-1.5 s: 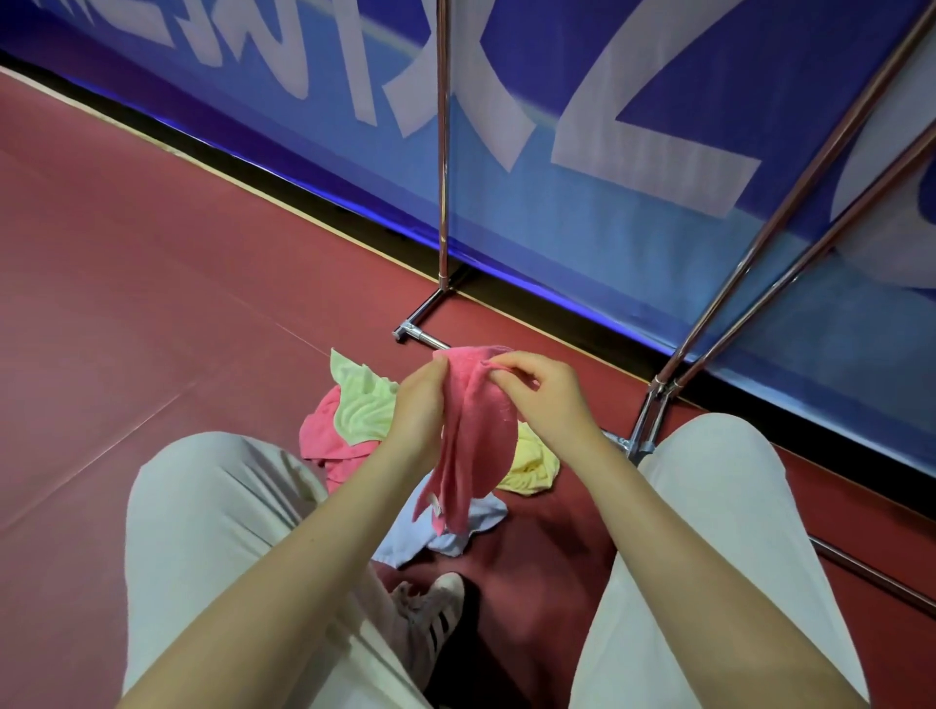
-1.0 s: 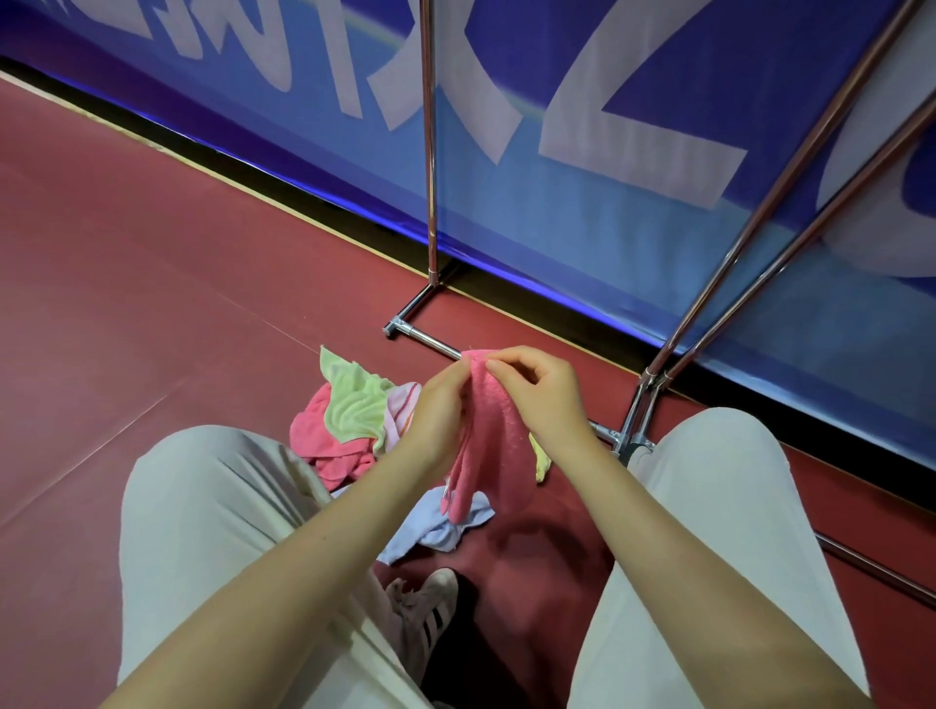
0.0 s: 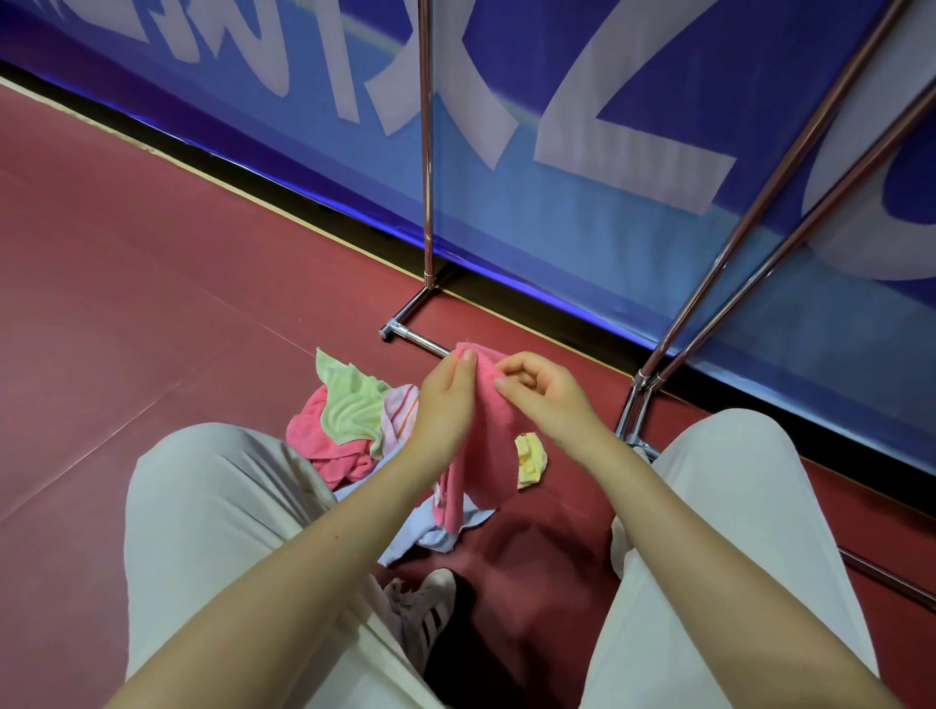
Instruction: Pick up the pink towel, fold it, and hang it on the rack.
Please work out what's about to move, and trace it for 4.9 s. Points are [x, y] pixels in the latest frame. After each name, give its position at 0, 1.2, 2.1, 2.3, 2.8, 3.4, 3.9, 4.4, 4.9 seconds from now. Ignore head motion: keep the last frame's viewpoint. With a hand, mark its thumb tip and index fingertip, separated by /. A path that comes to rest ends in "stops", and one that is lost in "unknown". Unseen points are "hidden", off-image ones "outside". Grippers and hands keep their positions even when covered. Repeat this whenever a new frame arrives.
pink towel: [486, 430] [486, 412] [493, 400] [490, 415] [479, 396] [511, 444] [505, 384] [502, 413] [506, 423]
left hand: [467, 352]/[488, 369] [474, 344]/[473, 367] [421, 315]/[437, 332] [426, 315]/[439, 337] [412, 320]/[436, 330] [465, 343]/[488, 359] [497, 340]/[531, 341] [499, 344]/[523, 344] [470, 345]/[501, 360]
right hand: [494, 382]/[492, 376] [531, 401]/[527, 399] [559, 342]/[559, 346] [563, 340]/[560, 345] [550, 347]/[542, 344] [536, 357]/[531, 368] [512, 346]/[511, 351] [509, 357]/[498, 348] [524, 355]/[532, 388]

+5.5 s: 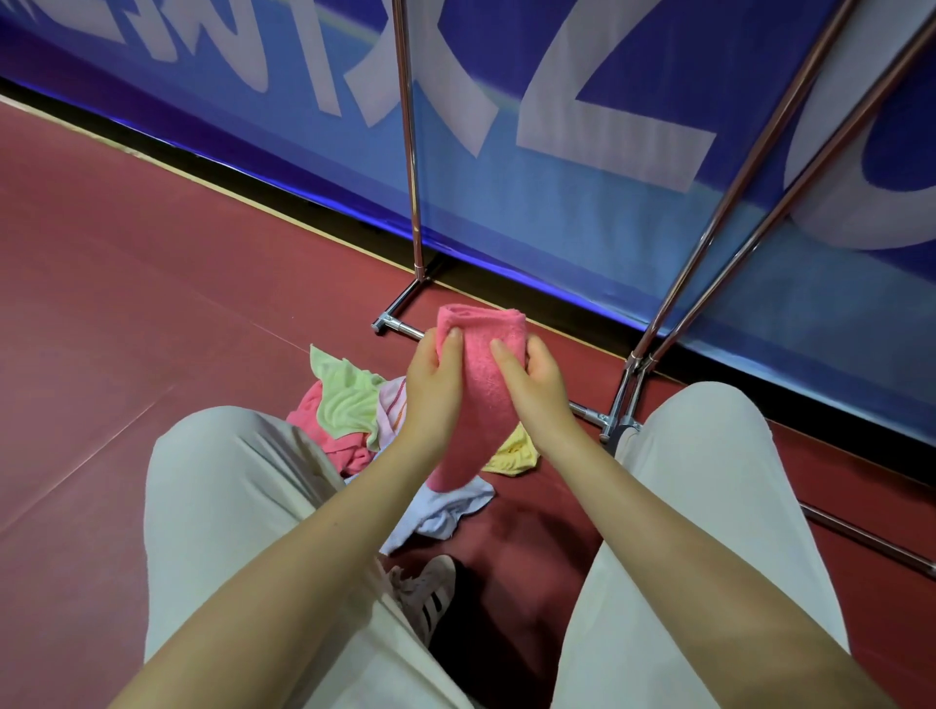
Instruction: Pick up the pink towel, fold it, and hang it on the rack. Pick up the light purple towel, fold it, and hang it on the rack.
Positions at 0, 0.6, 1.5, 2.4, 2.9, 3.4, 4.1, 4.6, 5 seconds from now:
pink towel: [480, 392] [452, 325] outside outside outside outside outside stops
left hand: [454, 329]/[471, 332] [399, 235]/[425, 236] outside outside outside outside outside [431, 262]/[451, 271] [420, 370]/[435, 377]
right hand: [491, 341]/[492, 343] [463, 384]/[462, 369] outside outside outside outside outside [543, 242]/[537, 252] [505, 387]/[498, 390]

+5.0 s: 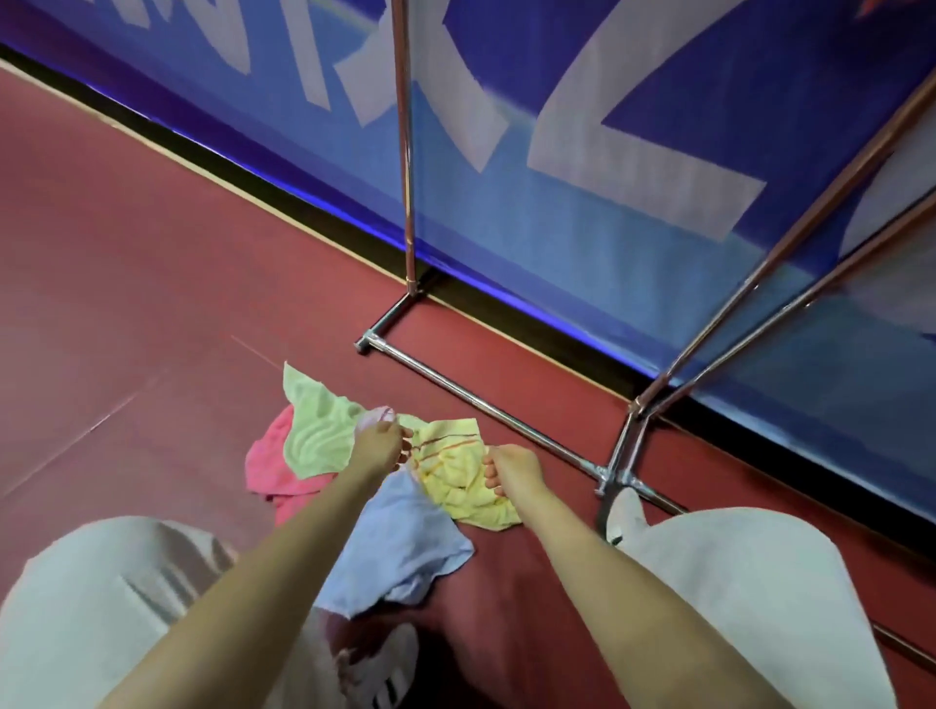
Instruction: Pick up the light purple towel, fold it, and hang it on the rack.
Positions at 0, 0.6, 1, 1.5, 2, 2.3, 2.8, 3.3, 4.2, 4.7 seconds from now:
light purple-blue towel: [392, 547] [392, 547] [386, 528] [375, 524] [419, 522] [423, 570] [424, 611] [408, 576] [400, 550] [454, 596]
left hand: [395, 432]/[412, 442] [396, 508]/[397, 513] [406, 551]/[411, 539] [416, 505]/[412, 523] [451, 444]/[445, 453] [420, 462]/[425, 484] [350, 469]/[367, 474] [286, 448]/[308, 447] [272, 431]/[274, 429] [376, 491]/[401, 496]
right hand: [492, 460]/[484, 465] [466, 528]/[467, 531] [435, 553]/[431, 540] [435, 529]/[440, 540] [478, 449]/[470, 460] [474, 472]/[472, 486] [455, 528]/[483, 560] [458, 523]/[464, 530] [527, 512]/[520, 529] [488, 498]/[471, 507]

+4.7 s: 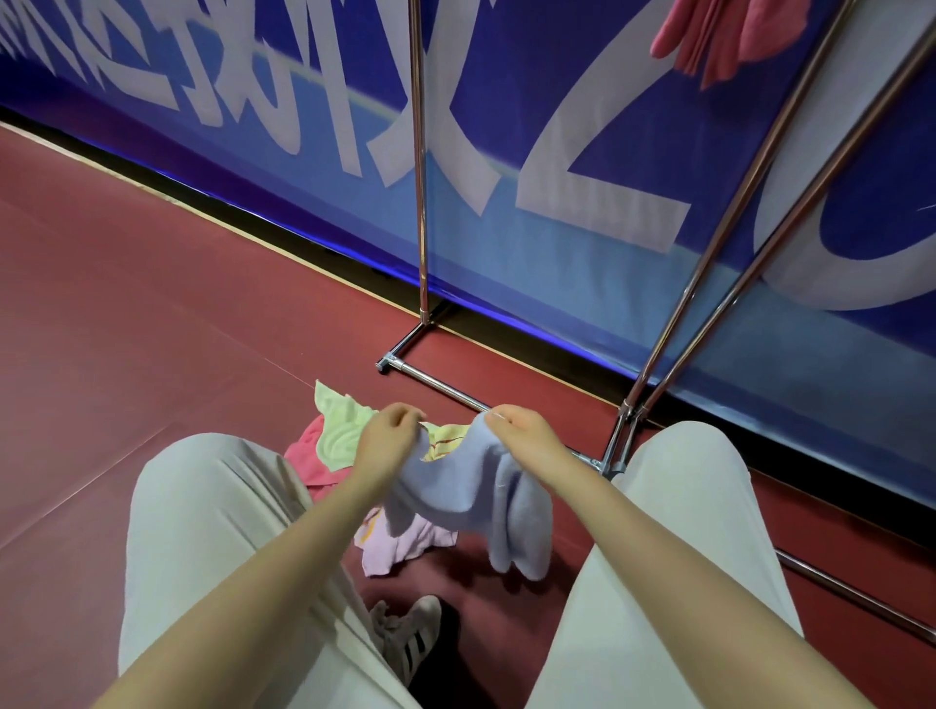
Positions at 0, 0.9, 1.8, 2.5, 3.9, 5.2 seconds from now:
light purple-blue towel: [468, 485] [455, 453] [431, 446] [496, 476] [473, 469] [467, 458]
left hand: [408, 415]/[427, 421] [422, 372]/[420, 397] [297, 349]/[307, 370] [477, 368]/[479, 392] [461, 393]/[468, 398] [465, 375]/[476, 380]
right hand: [491, 415]/[479, 424] [517, 438]/[508, 441] [556, 424]/[547, 434] [495, 407]/[488, 411] [506, 402]/[501, 406] [505, 387]/[500, 378]

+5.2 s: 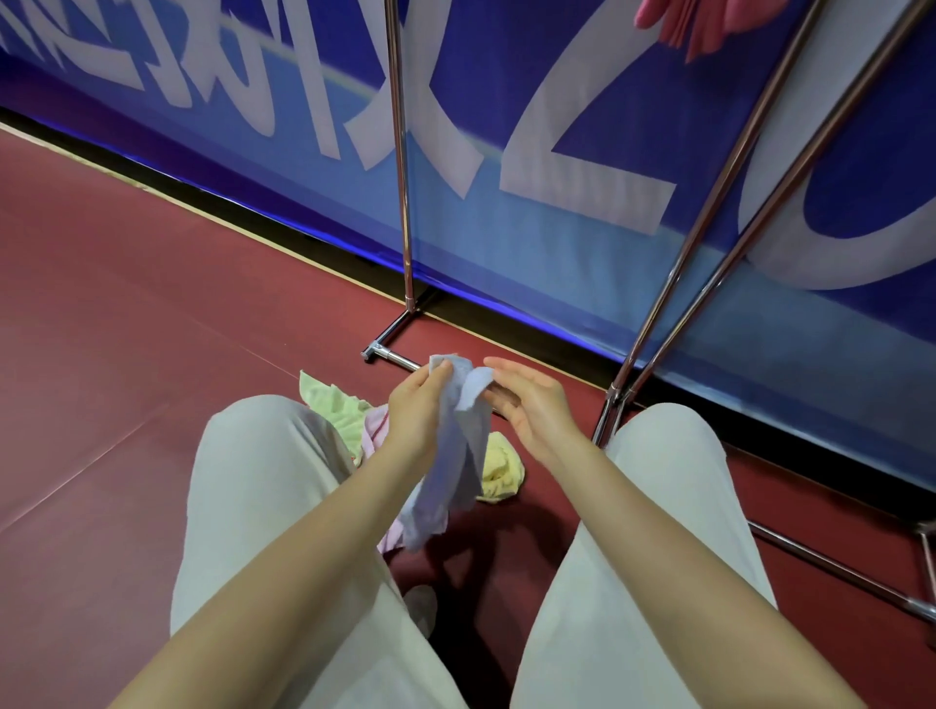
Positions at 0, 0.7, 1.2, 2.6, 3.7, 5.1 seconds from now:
light purple-blue towel: [453, 446] [475, 433] [468, 445] [474, 441] [395, 435] [469, 411]
left hand: [449, 362]/[462, 367] [453, 362]/[465, 366] [444, 362]/[472, 374] [446, 345]/[466, 342] [314, 326]/[327, 331] [320, 354]/[336, 358]
right hand: [491, 374]/[486, 364] [485, 361]/[486, 369] [474, 370]/[467, 377] [474, 381]/[477, 391] [503, 463]/[510, 467] [581, 340]/[578, 341]

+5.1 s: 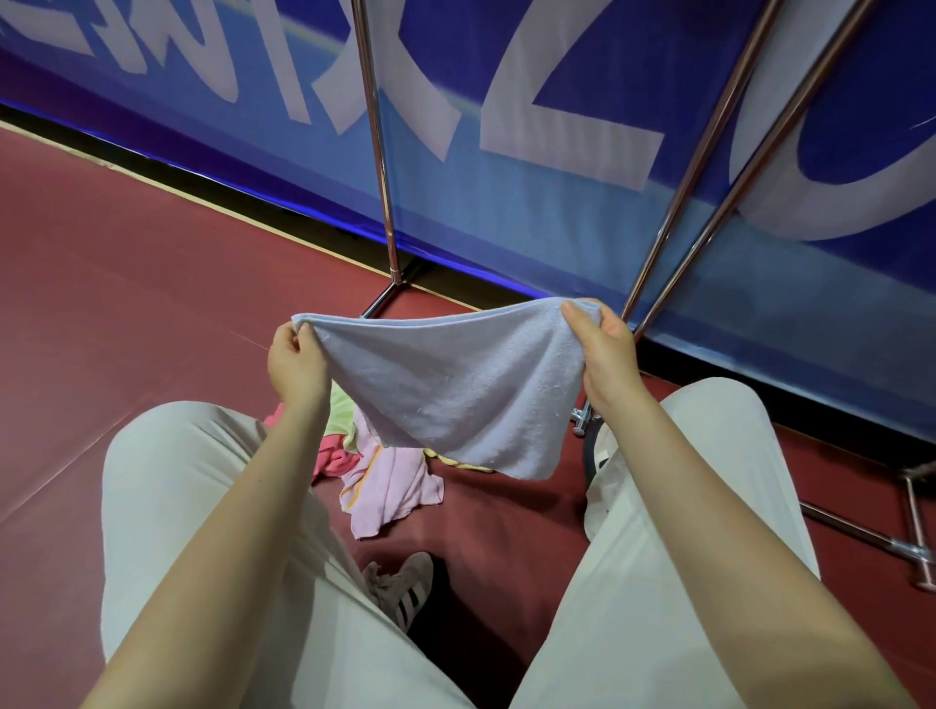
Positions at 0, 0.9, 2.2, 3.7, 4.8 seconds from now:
light purple-blue towel: [453, 383] [452, 383] [442, 384] [431, 399] [427, 390]
left hand: [297, 331]/[314, 335] [304, 336]/[319, 335] [304, 325]/[321, 329] [410, 336]/[425, 333] [408, 315]/[418, 330]
right hand: [565, 304]/[562, 305] [570, 309]/[567, 310] [580, 319]/[572, 322] [449, 333]/[443, 335] [442, 353]/[444, 352]

